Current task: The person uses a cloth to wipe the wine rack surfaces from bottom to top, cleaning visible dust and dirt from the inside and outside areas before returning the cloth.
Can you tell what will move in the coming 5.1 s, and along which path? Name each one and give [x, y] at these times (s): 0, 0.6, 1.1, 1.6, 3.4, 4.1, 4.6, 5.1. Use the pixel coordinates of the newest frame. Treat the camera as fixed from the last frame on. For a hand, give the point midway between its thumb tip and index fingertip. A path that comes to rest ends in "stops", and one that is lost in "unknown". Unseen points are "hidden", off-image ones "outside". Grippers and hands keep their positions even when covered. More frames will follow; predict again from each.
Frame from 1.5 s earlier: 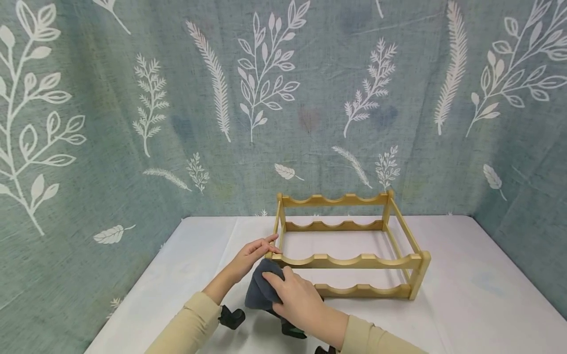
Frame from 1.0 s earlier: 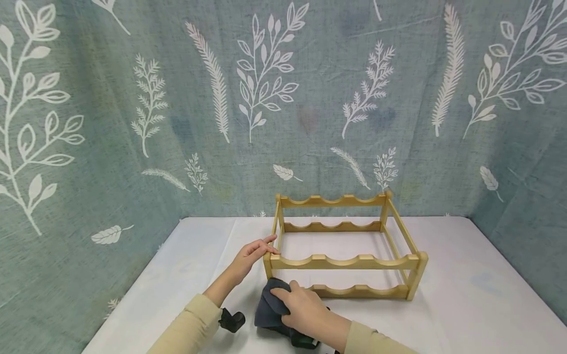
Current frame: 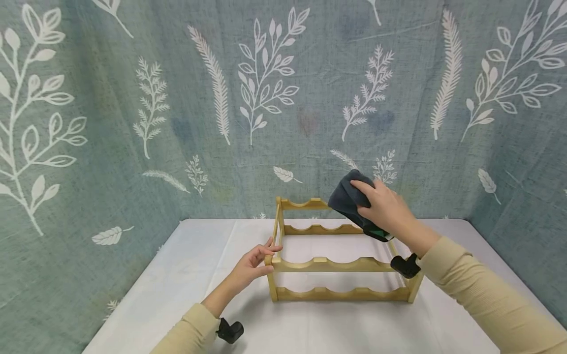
dark blue-gray cloth: [352, 197] [326, 231] [306, 259] [306, 259] [360, 263] [320, 259] [377, 264] [356, 252]
wooden wine rack: [343, 250] [353, 267] [358, 279] stops
left hand: [264, 262] [268, 279] [267, 293] stops
right hand: [343, 196] [316, 233] [292, 258] [294, 261] [347, 257] [310, 255] [367, 260] unknown

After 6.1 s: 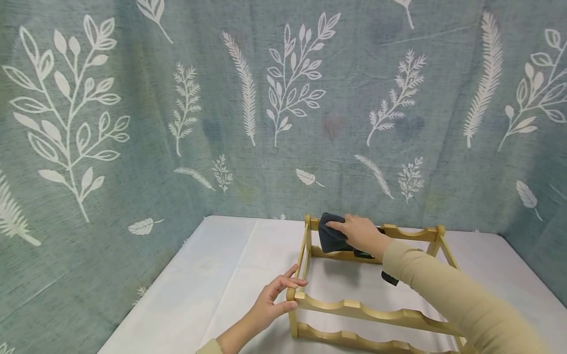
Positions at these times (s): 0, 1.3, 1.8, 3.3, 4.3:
dark blue-gray cloth: [334, 233] [420, 246] [400, 236] hidden [448, 213]
right hand: [325, 232] [411, 243] [390, 238] unknown

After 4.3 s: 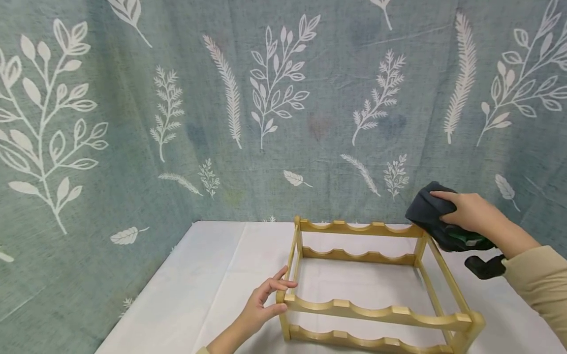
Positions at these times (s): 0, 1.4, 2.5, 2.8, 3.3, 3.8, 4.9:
dark blue-gray cloth: [431, 208] [431, 231] [420, 251] [418, 255] [420, 257] [435, 289] [406, 292]
wooden wine rack: [370, 289] [366, 285] [341, 264] [340, 266] [340, 267] [351, 273] [352, 259]
left hand: [278, 297] [275, 288] [263, 225] [269, 227] [346, 305] [336, 323] [305, 274]
right hand: [425, 208] [424, 235] [412, 252] [409, 257] [411, 260] [428, 291] [395, 295]

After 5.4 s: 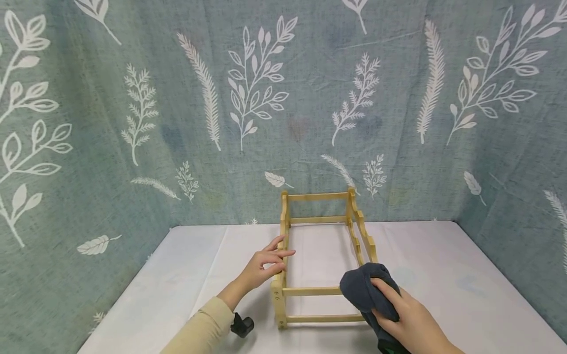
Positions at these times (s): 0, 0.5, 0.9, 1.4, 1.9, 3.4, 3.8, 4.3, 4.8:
dark blue-gray cloth: [367, 289] [314, 300] [291, 293] [351, 290] [344, 302] [358, 319] [294, 323] [326, 321] [360, 322]
right hand: [359, 295] [310, 308] [290, 300] [346, 300] [338, 311] [352, 330] [290, 327] [321, 325] [350, 332]

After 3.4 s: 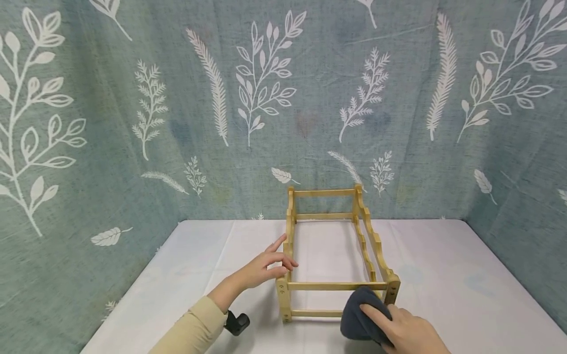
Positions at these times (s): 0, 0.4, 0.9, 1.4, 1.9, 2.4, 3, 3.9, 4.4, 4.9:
dark blue-gray cloth: [362, 315] [299, 317] [331, 317] [365, 318] [299, 323] [364, 327] [395, 331] [396, 330] [396, 291] [298, 307]
right hand: [357, 325] [294, 321] [326, 320] [355, 327] [294, 322] [350, 340] [390, 340] [391, 338] [386, 305] [293, 313]

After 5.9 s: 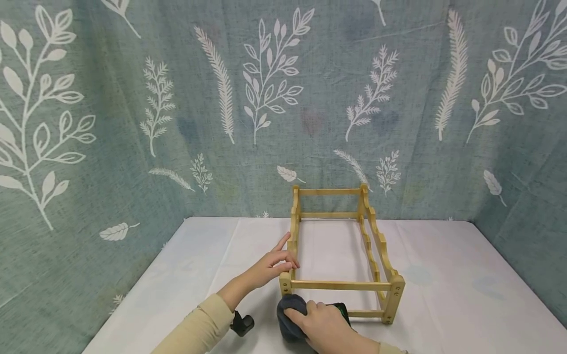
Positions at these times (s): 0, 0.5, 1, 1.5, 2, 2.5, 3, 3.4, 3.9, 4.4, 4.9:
dark blue-gray cloth: [292, 317] [293, 313] [299, 297] [385, 230] [369, 197] [332, 229] [312, 240] [327, 238] [326, 236] [325, 234] [359, 231]
wooden wine rack: [338, 251] [338, 250] [337, 250] [336, 250] [340, 263] [348, 277] [350, 282] stops
left hand: [284, 266] [284, 266] [283, 266] [283, 267] [284, 282] [288, 302] [290, 311] stops
right hand: [284, 321] [285, 318] [291, 306] [375, 234] [362, 201] [322, 226] [305, 242] [324, 237] unknown

